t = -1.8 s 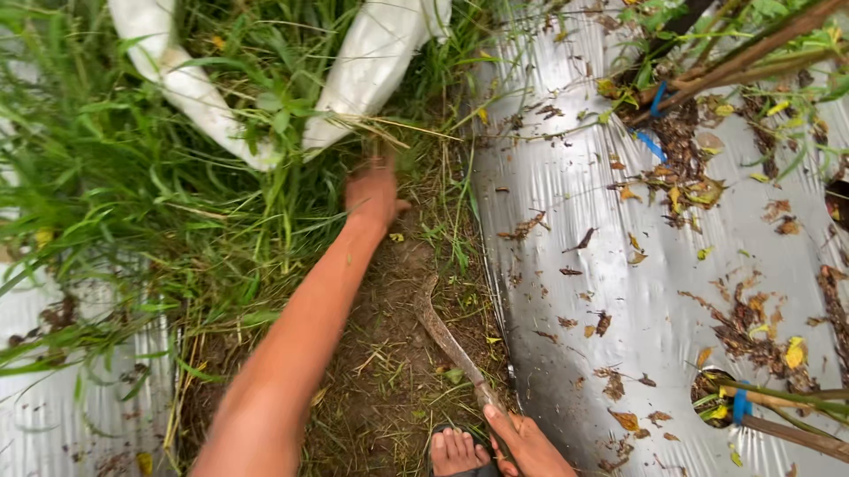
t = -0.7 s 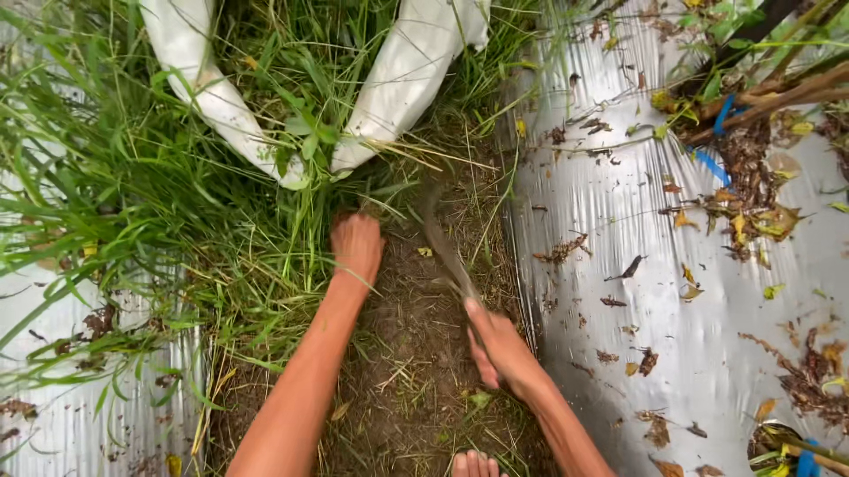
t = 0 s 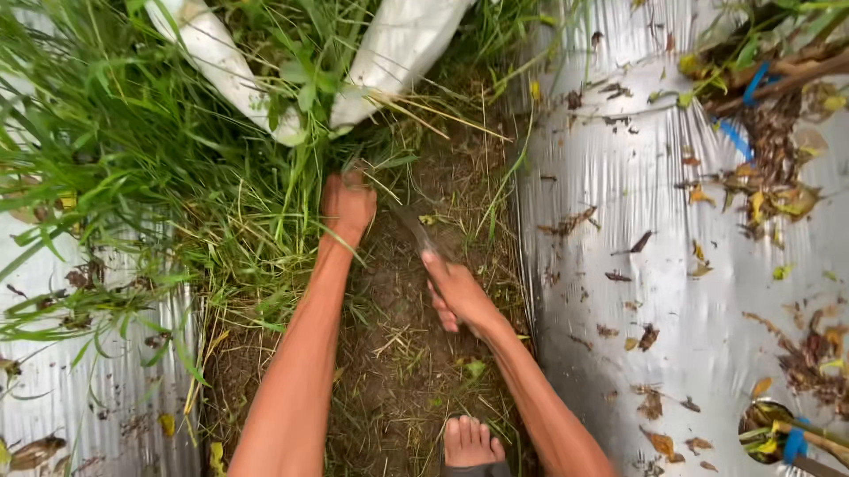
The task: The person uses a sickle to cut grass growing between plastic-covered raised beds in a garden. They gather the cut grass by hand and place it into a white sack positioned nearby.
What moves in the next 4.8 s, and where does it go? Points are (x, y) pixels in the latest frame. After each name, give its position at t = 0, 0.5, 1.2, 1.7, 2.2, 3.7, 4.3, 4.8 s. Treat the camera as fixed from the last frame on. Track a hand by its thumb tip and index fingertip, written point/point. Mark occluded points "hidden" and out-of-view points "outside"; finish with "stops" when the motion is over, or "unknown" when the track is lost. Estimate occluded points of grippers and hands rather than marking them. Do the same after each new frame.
curved metal sickle: (419, 236) (475, 292) (423, 362) (433, 368) (417, 365) (383, 254) hidden hidden
white sack of grass: (305, 42) (305, 42) (305, 42) (305, 42) (305, 42) outside outside outside
small handful of green grass: (316, 166) (313, 178) (222, 258) (239, 288) (239, 288) hidden hidden hidden
left hand: (369, 196)/(364, 191) (352, 213)/(362, 203) (244, 288)/(263, 242) (255, 360)/(268, 333) (161, 337)/(144, 342) outside outside outside
right hand: (427, 255)/(430, 292) (484, 334)/(492, 367) (440, 393)/(458, 418) (450, 398)/(456, 410) (428, 381)/(442, 379) (344, 17)/(387, 28) outside outside

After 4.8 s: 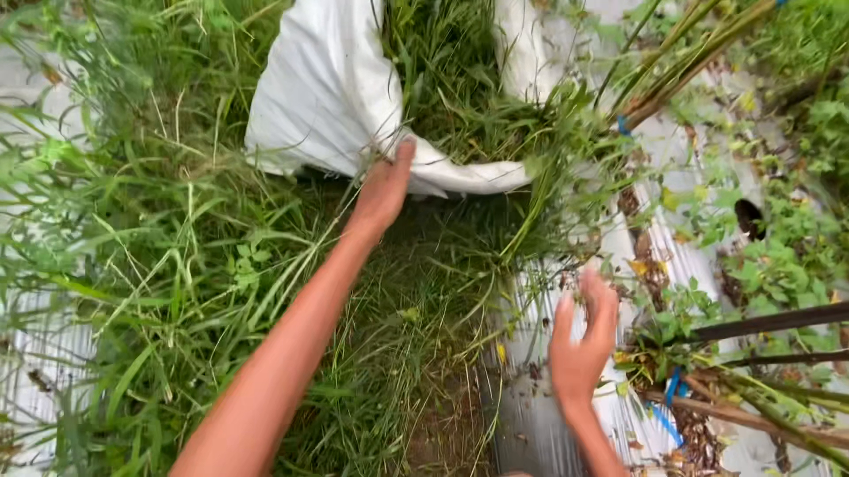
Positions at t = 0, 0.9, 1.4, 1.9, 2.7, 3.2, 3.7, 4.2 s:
white sack of grass: (411, 93) (433, 204) (433, 204) (433, 204) (433, 204) (433, 204) (433, 204) hidden
grass clump with yellowish roots: hidden hidden outside outside outside (261, 474) (227, 450) (223, 466)
left hand: (408, 138)/(399, 153) (322, 386)/(338, 371) outside outside outside outside outside outside
right hand: (569, 297)/(588, 268) outside outside outside outside outside outside outside

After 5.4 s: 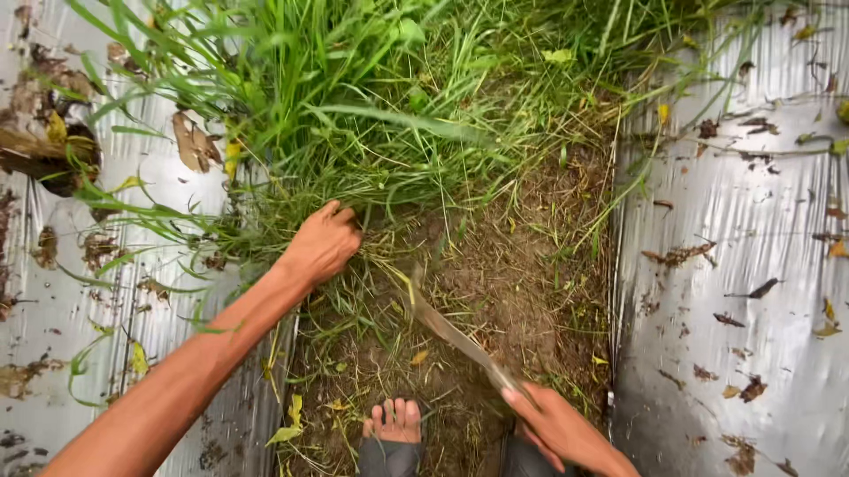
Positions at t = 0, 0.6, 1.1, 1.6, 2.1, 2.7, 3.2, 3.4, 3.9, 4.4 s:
curved metal sickle: (471, 350) (419, 314) (389, 317) (454, 366) (377, 324) (471, 352) (462, 340) (461, 333) (406, 282) (393, 263)
grass clump with yellowish roots: (325, 159) (322, 163) (317, 162) (308, 178) (302, 172) (336, 138) (328, 145) (332, 146) (325, 144) (385, 117)
left hand: (348, 241)/(340, 245) (337, 263)/(320, 256) (330, 229)/(333, 232) (296, 271)/(344, 242) (332, 243)/(325, 250) (318, 181)/(353, 162) (339, 215)/(336, 228) (343, 216)/(333, 227) (335, 190)/(335, 196) (387, 135)/(384, 155)
right hand: (500, 396)/(506, 417) (439, 345)/(439, 359) (404, 341)/(401, 334) (490, 410)/(482, 406) (389, 341)/(413, 386) (500, 396)/(515, 429) (482, 382)/(494, 403) (480, 372)/(496, 396) (418, 311)/(414, 318) (407, 289)/(420, 319)

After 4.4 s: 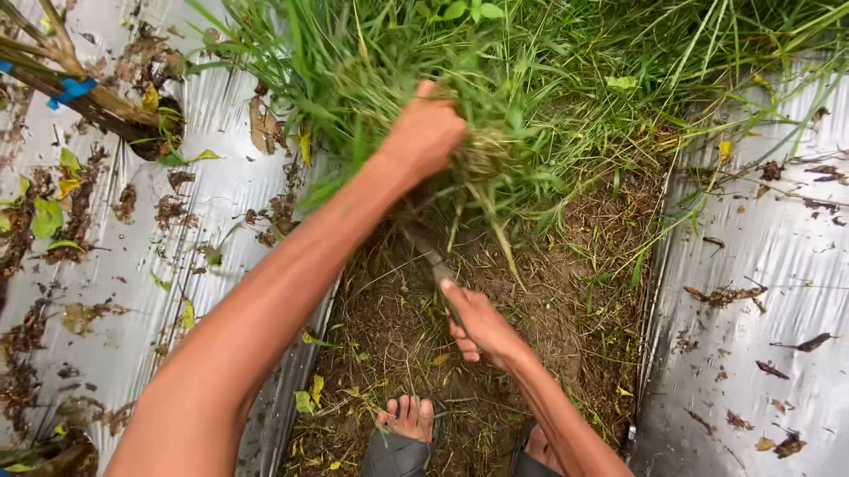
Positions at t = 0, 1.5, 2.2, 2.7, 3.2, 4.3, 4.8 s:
curved metal sickle: (432, 260) (422, 295) (433, 267) (529, 346) (572, 365) (608, 335) (657, 276)
grass clump with yellowish roots: (444, 119) (368, 160) (391, 134) (473, 60) (465, 50) stops
bunch of long green grass: hidden hidden hidden hidden hidden (600, 90) (629, 123)
left hand: (443, 137)/(437, 156) (368, 197)/(366, 207) (394, 150)/(403, 141) (456, 41)/(426, 52) (453, 167)/(378, 97) (552, 91)/(560, 96) (641, 163)/(665, 159)
right hand: (443, 287)/(452, 318) (443, 329)/(439, 354) (449, 291)/(450, 321) (551, 396)/(563, 433) (591, 421)/(590, 444) (616, 397)/(606, 399) (651, 324)/(642, 347)

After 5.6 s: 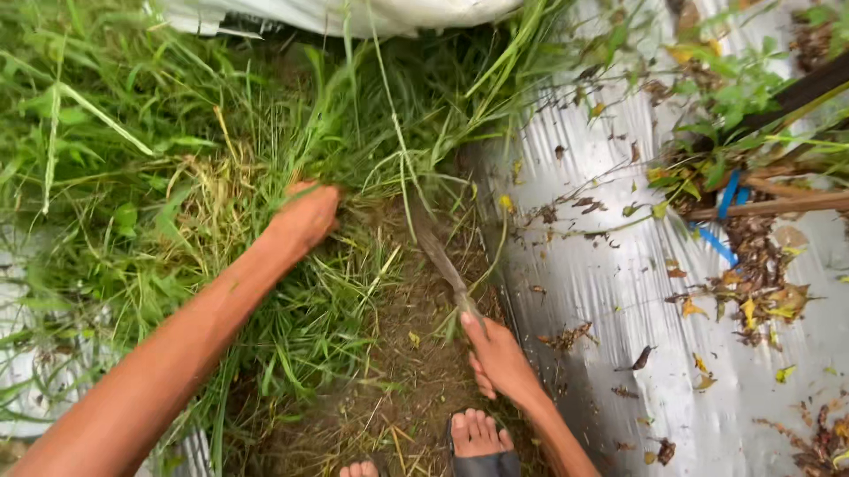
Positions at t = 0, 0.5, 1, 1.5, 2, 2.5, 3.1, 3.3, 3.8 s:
curved metal sickle: (448, 272) (479, 374) (466, 377) (451, 375) (456, 373) (388, 305) (491, 402) (489, 404) (418, 377)
bunch of long green grass: (325, 152) (351, 169) (354, 165) (365, 184) (353, 170) (345, 177) (355, 223) (324, 250) (315, 228)
left hand: (322, 218)/(304, 214) (349, 233)/(383, 207) (347, 252)/(364, 236) (357, 250)/(409, 246) (345, 235)/(351, 234) (344, 247)/(333, 258) (371, 345)/(416, 279) (352, 342)/(365, 291) (318, 292)/(305, 302)
right hand: (464, 327)/(463, 324) (507, 433)/(503, 437) (493, 434)/(478, 419) (475, 429)/(457, 423) (469, 418)/(471, 452) (397, 331)/(393, 344) (531, 460)/(526, 450) (525, 457)/(516, 444) (447, 422)/(455, 444)

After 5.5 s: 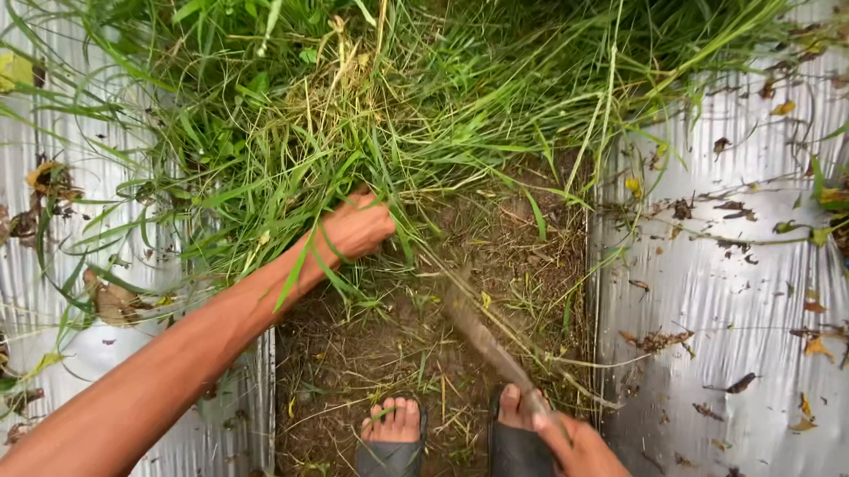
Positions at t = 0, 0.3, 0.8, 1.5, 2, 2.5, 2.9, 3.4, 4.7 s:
curved metal sickle: (497, 355) (435, 271) (448, 323) (452, 332) (440, 352) (395, 288) (417, 321) (452, 353) (354, 318)
bunch of long green grass: (385, 166) (383, 167) (379, 166) (367, 151) (366, 146) (360, 141) (367, 141) (371, 152) (403, 175)
left hand: (365, 207)/(367, 212) (364, 233)/(360, 236) (368, 218)/(380, 221) (357, 195)/(355, 197) (352, 179)/(351, 188) (347, 185)/(347, 192) (362, 185)/(363, 186) (344, 230)/(395, 219) (322, 244)/(311, 251)
right hand: (526, 411)/(517, 430) (447, 301)/(447, 330) (476, 361)/(487, 403) (467, 366)/(481, 397) (466, 377)/(481, 411) (412, 308)/(431, 342) (438, 341)/(458, 368) (473, 405)/(472, 391) (388, 354)/(397, 381)

